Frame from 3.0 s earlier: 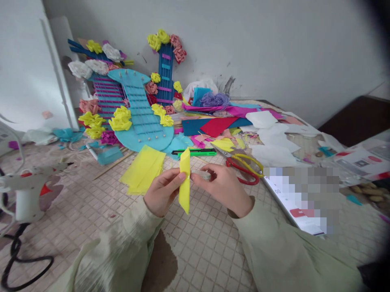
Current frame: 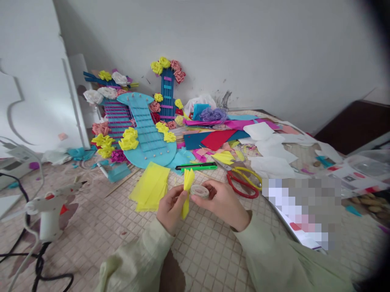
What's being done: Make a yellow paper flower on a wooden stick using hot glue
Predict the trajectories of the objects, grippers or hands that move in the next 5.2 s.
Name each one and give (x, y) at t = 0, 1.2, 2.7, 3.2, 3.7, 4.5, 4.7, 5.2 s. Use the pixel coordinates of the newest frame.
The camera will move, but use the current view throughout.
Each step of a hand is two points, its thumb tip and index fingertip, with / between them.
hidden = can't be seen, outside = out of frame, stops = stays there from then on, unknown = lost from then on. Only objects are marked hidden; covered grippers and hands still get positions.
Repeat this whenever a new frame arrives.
folded yellow paper flower: (186, 192) (186, 197) (186, 199) (196, 206) (193, 205) (200, 213) (201, 218) (201, 215)
small white spool of thread: (199, 191) (198, 191) (204, 182) (200, 180) (200, 180) (199, 185) (196, 190) (200, 202)
left hand: (189, 192)/(189, 188) (187, 190)/(188, 190) (187, 193)/(188, 191) (199, 207)/(193, 186) (193, 199)/(196, 188) (195, 216)/(197, 190) (198, 226)/(201, 201) (195, 224)/(201, 194)
right hand: (194, 197)/(202, 194) (193, 204)/(195, 182) (199, 187)/(199, 173) (200, 182)/(196, 171) (197, 187)/(195, 176) (196, 196)/(194, 181) (194, 203)/(191, 186) (236, 181)/(241, 170)

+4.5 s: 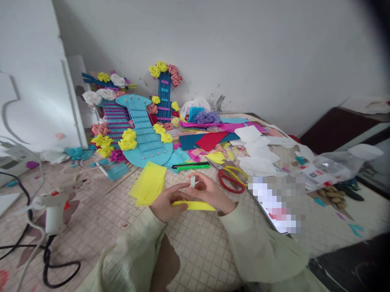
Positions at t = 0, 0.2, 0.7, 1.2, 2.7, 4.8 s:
folded yellow paper flower: (193, 205) (194, 209) (194, 206) (192, 207) (198, 215) (199, 209)
small white spool of thread: (193, 182) (191, 186) (194, 195) (197, 191) (195, 193) (194, 191)
red and yellow handled scissors: (230, 177) (230, 177) (226, 173) (230, 185) (224, 176) (237, 183)
left hand: (189, 208)/(191, 186) (191, 216)/(195, 195) (189, 213)/(194, 189) (187, 215)/(192, 187) (196, 228)/(200, 194) (199, 220)/(201, 192)
right hand: (190, 191)/(189, 178) (188, 196)/(186, 183) (226, 178)/(231, 169) (220, 185)/(215, 180) (220, 190)/(215, 166) (242, 189)/(227, 183)

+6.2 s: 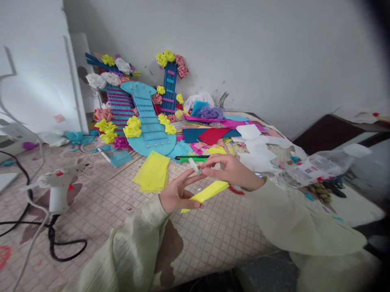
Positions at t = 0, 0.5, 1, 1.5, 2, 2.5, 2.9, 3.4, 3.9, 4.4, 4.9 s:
folded yellow paper flower: (204, 195) (204, 198) (203, 201) (199, 216) (199, 216) (199, 216) (199, 216) (199, 216) (199, 216) (199, 216) (203, 208)
small white spool of thread: (194, 166) (195, 169) (209, 167) (200, 180) (187, 172) (188, 173) (188, 172) (189, 173) (189, 174) (218, 157) (223, 157)
left hand: (199, 209)/(198, 167) (200, 213)/(198, 167) (197, 213)/(200, 176) (200, 195)/(202, 178) (193, 185)/(194, 178) (193, 186)/(194, 179) (192, 184)/(193, 178) (192, 185)/(194, 179) (194, 186)/(192, 179) (197, 203)/(204, 189) (196, 205)/(199, 205)
right hand: (204, 171)/(200, 169) (201, 173)/(202, 171) (218, 163)/(216, 162) (209, 183)/(206, 183) (200, 180)/(193, 160) (200, 171)/(198, 169) (200, 167)/(199, 169) (200, 169)/(200, 172) (198, 179)/(195, 177) (220, 163)/(219, 161) (222, 155)/(221, 152)

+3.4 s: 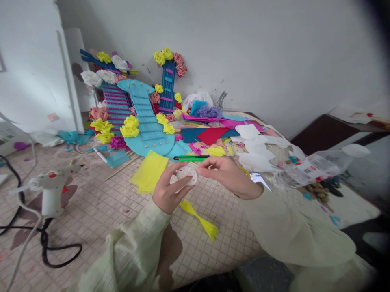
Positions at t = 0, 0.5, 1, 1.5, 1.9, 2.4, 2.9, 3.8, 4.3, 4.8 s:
folded yellow paper flower: (199, 217) (199, 217) (199, 217) (202, 209) (186, 163) (187, 167) (187, 172) (190, 182) (190, 176) (186, 176)
small white spool of thread: (188, 174) (188, 175) (217, 157) (222, 157) (220, 157) (217, 158) stops
left hand: (191, 186)/(193, 180) (193, 187)/(192, 180) (196, 204)/(203, 190) (195, 206)/(198, 206) (184, 174)/(183, 173) (187, 176)/(184, 173) (184, 173)/(183, 175) (191, 185)/(184, 182) (187, 174)/(187, 176) (186, 175)/(186, 173)
right hand: (200, 170)/(199, 173) (197, 180)/(194, 178) (219, 163)/(219, 161) (221, 155)/(221, 152) (202, 157)/(198, 156) (188, 173)/(187, 174) (187, 176)/(187, 177) (189, 187)/(186, 186) (192, 180)/(189, 179) (188, 179)/(186, 174)

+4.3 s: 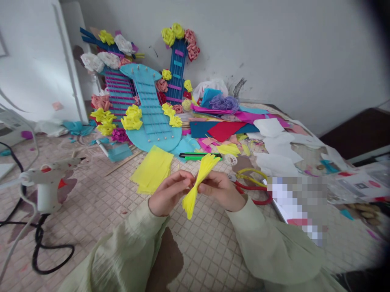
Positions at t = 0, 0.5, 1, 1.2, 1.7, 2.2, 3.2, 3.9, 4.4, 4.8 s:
folded yellow paper flower: (196, 186) (192, 183) (188, 177) (187, 179) (183, 176) (189, 180) (201, 172) (195, 185) stops
left hand: (192, 181)/(193, 182) (192, 180)/(192, 177) (188, 173)/(187, 174) (187, 172)/(185, 172) (183, 170)/(182, 170) (189, 175)/(187, 172) (196, 191)/(195, 173) (191, 188)/(191, 161) (192, 186)/(188, 173) (194, 188)/(193, 177)
right hand: (199, 188)/(195, 185) (194, 185)/(192, 178) (200, 183)/(203, 170) (197, 183)/(195, 180) (190, 210)/(188, 168) (194, 186)/(190, 176) (204, 173)/(203, 170) (196, 184)/(194, 182) stops

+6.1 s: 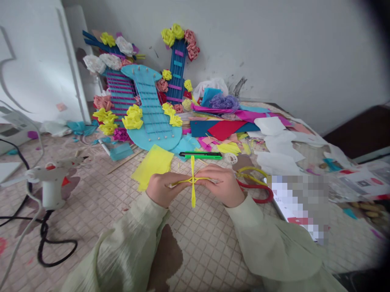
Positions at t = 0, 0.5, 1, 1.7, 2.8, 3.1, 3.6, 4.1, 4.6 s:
folded yellow paper flower: (193, 180) (193, 182) (192, 180) (192, 182) (189, 179) (187, 181) (189, 182) (189, 179) (178, 206)
left hand: (191, 183)/(193, 179) (191, 184)/(192, 181) (190, 183)/(191, 180) (189, 184)/(191, 182) (182, 177)/(182, 170) (178, 182)/(182, 175) (179, 182)/(184, 174) (183, 175)/(182, 164) (186, 178)/(187, 174)
right hand: (196, 181)/(192, 179) (197, 180)/(193, 181) (195, 181)/(192, 180) (195, 181)/(192, 181) (197, 189)/(191, 167) (200, 179)/(195, 170) (194, 192)/(191, 184) (195, 190)/(190, 186) (208, 165)/(208, 165)

